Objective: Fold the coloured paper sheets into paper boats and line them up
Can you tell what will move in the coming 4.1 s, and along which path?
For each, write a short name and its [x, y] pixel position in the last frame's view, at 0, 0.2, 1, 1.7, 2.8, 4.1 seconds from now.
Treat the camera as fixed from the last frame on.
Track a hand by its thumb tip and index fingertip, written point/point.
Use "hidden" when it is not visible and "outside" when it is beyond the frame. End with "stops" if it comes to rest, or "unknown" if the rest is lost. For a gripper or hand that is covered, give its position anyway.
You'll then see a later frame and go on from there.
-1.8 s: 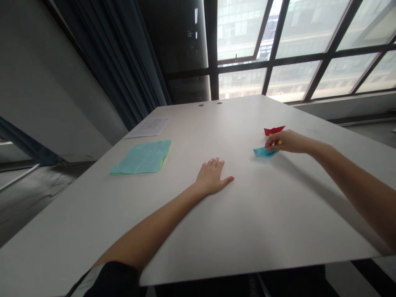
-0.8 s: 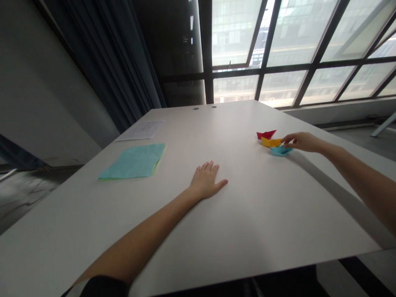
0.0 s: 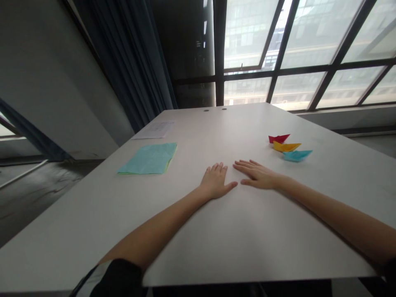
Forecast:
light blue paper sheet: [150, 158] [150, 158] [150, 158] [150, 156] [150, 156] [209, 161]
left hand: [237, 183]/[227, 166] [237, 184]/[227, 167] [201, 163]/[200, 154] [167, 165]/[160, 160] [167, 164]/[160, 163] [221, 175]/[221, 174]

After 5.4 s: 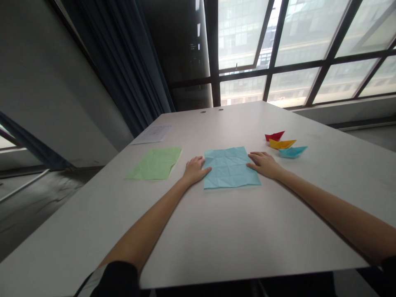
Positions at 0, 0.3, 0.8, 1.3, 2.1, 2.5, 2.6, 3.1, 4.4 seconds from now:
light blue paper sheet: [230, 167] [230, 167] [229, 166] [230, 173] [229, 173] [227, 174] [227, 174] [227, 173] [230, 170]
left hand: [211, 168]/[206, 161] [205, 167]/[207, 159] [205, 163]/[208, 162] [203, 164]/[210, 167] [227, 181]/[222, 165] [221, 183]/[209, 165] [221, 183]/[209, 165] [215, 190]/[209, 165] [209, 171]/[202, 162]
right hand: [247, 164]/[247, 156] [247, 164]/[246, 156] [250, 163]/[246, 153] [252, 159]/[244, 162] [237, 179]/[231, 164] [243, 182]/[236, 163] [243, 182]/[236, 163] [244, 184]/[235, 171] [245, 172]/[239, 166]

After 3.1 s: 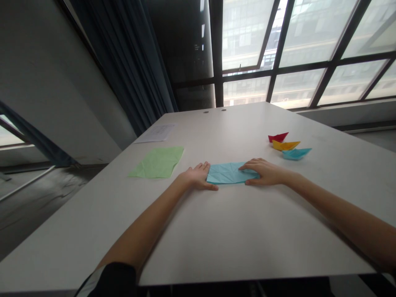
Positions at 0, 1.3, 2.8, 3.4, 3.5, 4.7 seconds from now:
left hand: [218, 190]/[212, 165] [212, 170]/[205, 161] [207, 163]/[215, 165] [228, 177]/[226, 163] [226, 178]/[221, 163] [216, 178]/[215, 161]
right hand: [248, 184]/[239, 171] [249, 172]/[243, 166] [251, 162]/[243, 164] [239, 177]/[232, 163] [241, 178]/[235, 162] [255, 175]/[248, 171]

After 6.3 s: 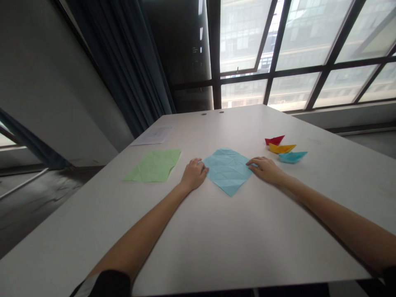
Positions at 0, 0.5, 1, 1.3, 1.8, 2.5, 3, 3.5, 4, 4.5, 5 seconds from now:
light blue paper sheet: [228, 170] [229, 171] [230, 170] [231, 177] [233, 181] [231, 180] [232, 179] [232, 181] [236, 183] [239, 178] [236, 178]
left hand: [207, 169]/[205, 168] [203, 168]/[201, 163] [199, 169]/[201, 167] [197, 169]/[202, 169] [216, 174]/[218, 169] [232, 192]/[217, 170] [224, 189]/[213, 166] [223, 190]/[214, 167] [224, 191]/[217, 167] [222, 184]/[209, 160] [219, 182]/[215, 169]
right hand: [251, 166]/[247, 166] [254, 167]/[251, 159] [256, 166]/[253, 164] [259, 166]/[254, 166] [245, 174]/[239, 170] [240, 191]/[236, 169] [252, 183]/[246, 164] [250, 187]/[242, 173] [250, 170]/[247, 171] [256, 159]/[253, 158] [255, 170]/[246, 166]

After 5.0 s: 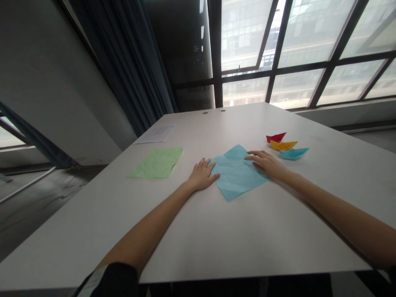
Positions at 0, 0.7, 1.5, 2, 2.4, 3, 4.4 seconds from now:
left hand: [220, 175]/[215, 163] [214, 171]/[211, 163] [208, 168]/[210, 161] [205, 166]/[208, 163] [201, 167]/[207, 167] [223, 172]/[222, 166] [223, 177]/[216, 160]
right hand: [255, 163]/[246, 160] [252, 167]/[248, 167] [259, 163]/[254, 155] [260, 162]/[256, 158] [264, 162]/[257, 163] [243, 171]/[238, 166] [250, 175]/[243, 167]

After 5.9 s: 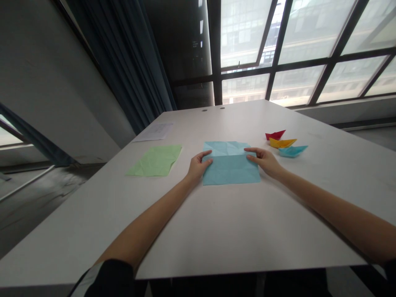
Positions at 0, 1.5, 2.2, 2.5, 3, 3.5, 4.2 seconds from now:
light blue paper sheet: [230, 162] [230, 163] [235, 162] [235, 164] [234, 166] [237, 173] [238, 168]
left hand: [214, 160]/[212, 151] [213, 159]/[211, 152] [218, 165]/[204, 145] [216, 163]/[209, 146] [219, 159]/[217, 156] [224, 163]/[222, 162] [222, 164]/[221, 160]
right hand: [247, 156]/[244, 150] [248, 154]/[246, 151] [252, 150]/[251, 148] [251, 151]/[250, 149] [246, 155]/[244, 152] stops

